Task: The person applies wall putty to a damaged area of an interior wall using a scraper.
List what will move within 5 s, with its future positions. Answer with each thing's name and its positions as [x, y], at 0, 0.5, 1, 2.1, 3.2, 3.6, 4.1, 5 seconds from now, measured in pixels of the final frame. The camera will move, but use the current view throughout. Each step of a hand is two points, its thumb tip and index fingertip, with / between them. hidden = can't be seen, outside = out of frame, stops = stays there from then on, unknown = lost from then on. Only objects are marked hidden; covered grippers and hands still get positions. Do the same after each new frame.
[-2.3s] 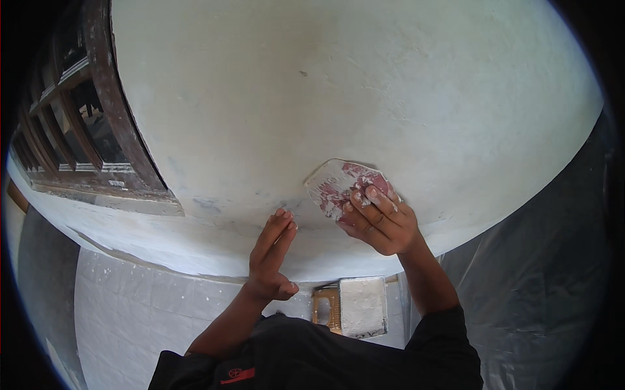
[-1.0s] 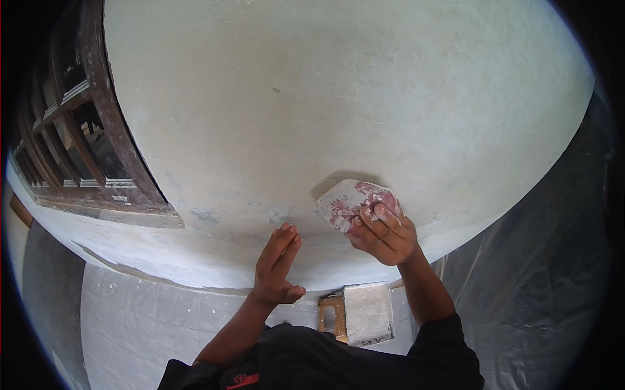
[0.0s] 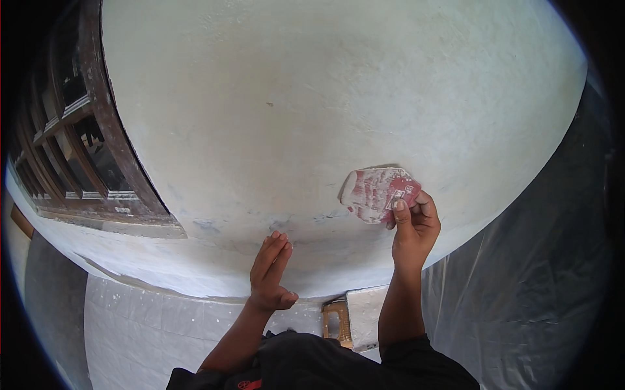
red putty scraper: [378, 194] [365, 188] [367, 194] [368, 205] [380, 200] [350, 199] [347, 198] [383, 200]
right hand: [394, 200]/[399, 187] [392, 195]/[395, 185] [388, 199]/[395, 187] [385, 211]/[389, 197] [396, 204]/[398, 194] [375, 203]/[378, 190] [371, 206]/[376, 193] [399, 205]/[402, 195]

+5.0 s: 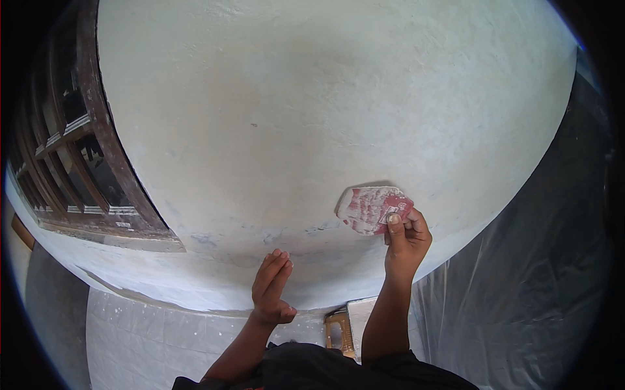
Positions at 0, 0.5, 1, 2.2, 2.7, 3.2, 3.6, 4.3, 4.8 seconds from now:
red putty scraper: [373, 209] [358, 207] [379, 234] [401, 354] [380, 349] [359, 348] [358, 347] [371, 349] [396, 342]
left hand: [295, 308]/[290, 263] [295, 310]/[288, 262] [278, 327]/[275, 276] [308, 359]/[318, 349] [335, 348]/[337, 352] [335, 346]/[340, 349] [335, 345]/[342, 349] [332, 345]/[339, 348] [335, 347]/[347, 340]
right hand: [389, 213]/[392, 203] [380, 214]/[384, 204] [395, 243]/[397, 237] [410, 358]/[407, 353] [386, 350]/[385, 350] [365, 347]/[365, 345] [364, 346]/[364, 345] [378, 348]/[376, 347] [404, 346]/[401, 339]

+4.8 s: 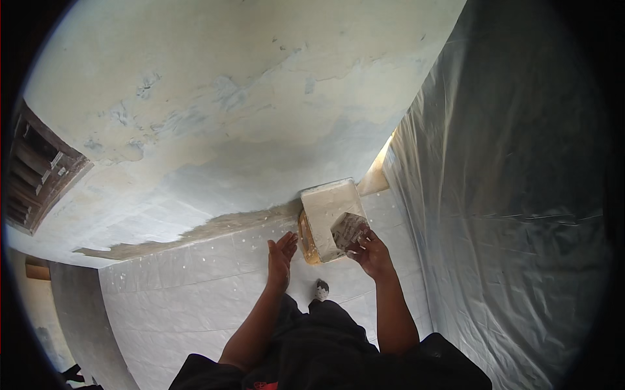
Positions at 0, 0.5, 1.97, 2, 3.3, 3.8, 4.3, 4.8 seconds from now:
red putty scraper: [350, 232] [333, 223] [156, 108] [153, 111] [157, 106] [162, 101] [174, 98] [168, 108]
left hand: [267, 240]/[290, 233] [215, 234]/[241, 222] [134, 177]/[132, 151] [134, 177]/[131, 151] [145, 173]/[136, 148] [147, 175]/[137, 150] [143, 182]/[130, 155] [104, 186]/[80, 165]
right hand: [360, 238]/[356, 228] [355, 229]/[343, 222] [175, 120]/[166, 117] [172, 122]/[163, 119] [176, 120]/[167, 120] [179, 116]/[170, 117] [192, 118]/[182, 116] [183, 110]/[187, 101]

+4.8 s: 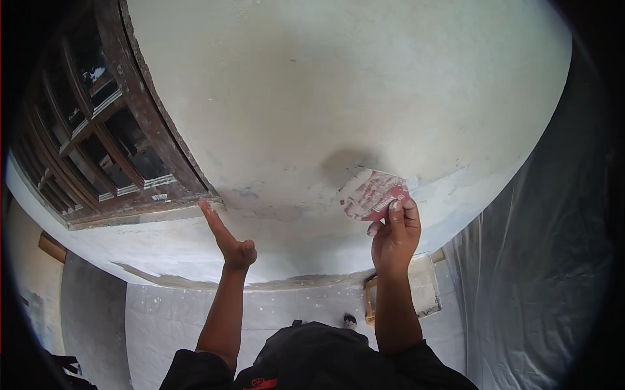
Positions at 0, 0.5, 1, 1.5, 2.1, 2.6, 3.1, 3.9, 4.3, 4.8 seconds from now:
red putty scraper: [373, 195] [355, 188] [363, 192] [334, 189] [344, 195] [343, 191] [358, 185] [327, 187] [342, 187] [386, 185]
left hand: [254, 244]/[208, 206] [242, 240]/[206, 198] stops
right hand: [396, 205]/[396, 196] [374, 195]/[372, 191] [379, 197]/[378, 192] [356, 194]/[359, 185] [361, 197]/[363, 190] [362, 195]/[365, 189] [375, 187]/[378, 180] [352, 189]/[357, 180] [369, 188]/[373, 181] [403, 190]/[404, 187]

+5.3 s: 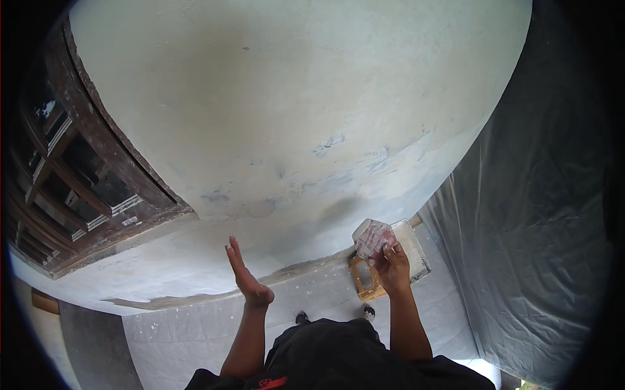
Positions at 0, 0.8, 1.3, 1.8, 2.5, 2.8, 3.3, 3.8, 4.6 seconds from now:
red putty scraper: [374, 240] [415, 265] [389, 277] [388, 277] [403, 275] [424, 260] [403, 188] [348, 184] [327, 162]
left hand: [265, 290]/[227, 246] [369, 273]/[366, 274] [365, 278]/[367, 285] unknown
right hand: [388, 245]/[385, 237] [421, 264]/[419, 263] [394, 275]/[393, 273] [393, 274]/[392, 273] [410, 272]/[407, 273] [431, 261]/[425, 255] [431, 188]/[412, 181] [359, 215]/[356, 188] [347, 183]/[341, 180]

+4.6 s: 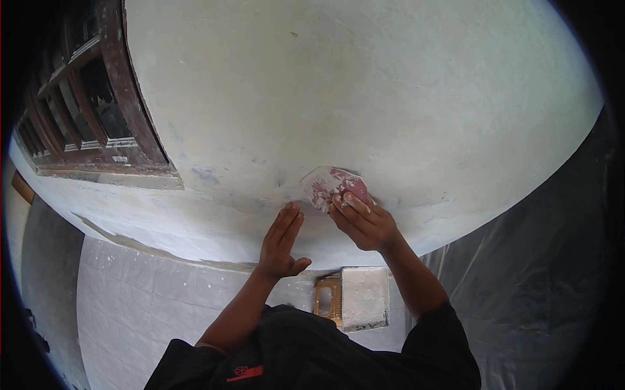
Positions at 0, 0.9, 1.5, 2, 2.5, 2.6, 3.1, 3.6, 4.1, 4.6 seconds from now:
red putty scraper: [334, 189] [347, 191] [347, 197] [321, 189] [375, 213] [350, 207] [347, 187] [371, 186] [358, 197] [378, 186]
left hand: [312, 260]/[300, 214] [310, 258]/[296, 214] [294, 267]/[290, 223] unknown
right hand: [344, 217]/[340, 213] [354, 218]/[348, 213] [338, 226]/[337, 219] [323, 223]/[320, 217] [391, 234]/[397, 222] [373, 215]/[377, 204] [372, 192]/[377, 184] [389, 192]/[394, 183] [380, 197]/[385, 187] [395, 189]/[401, 180]

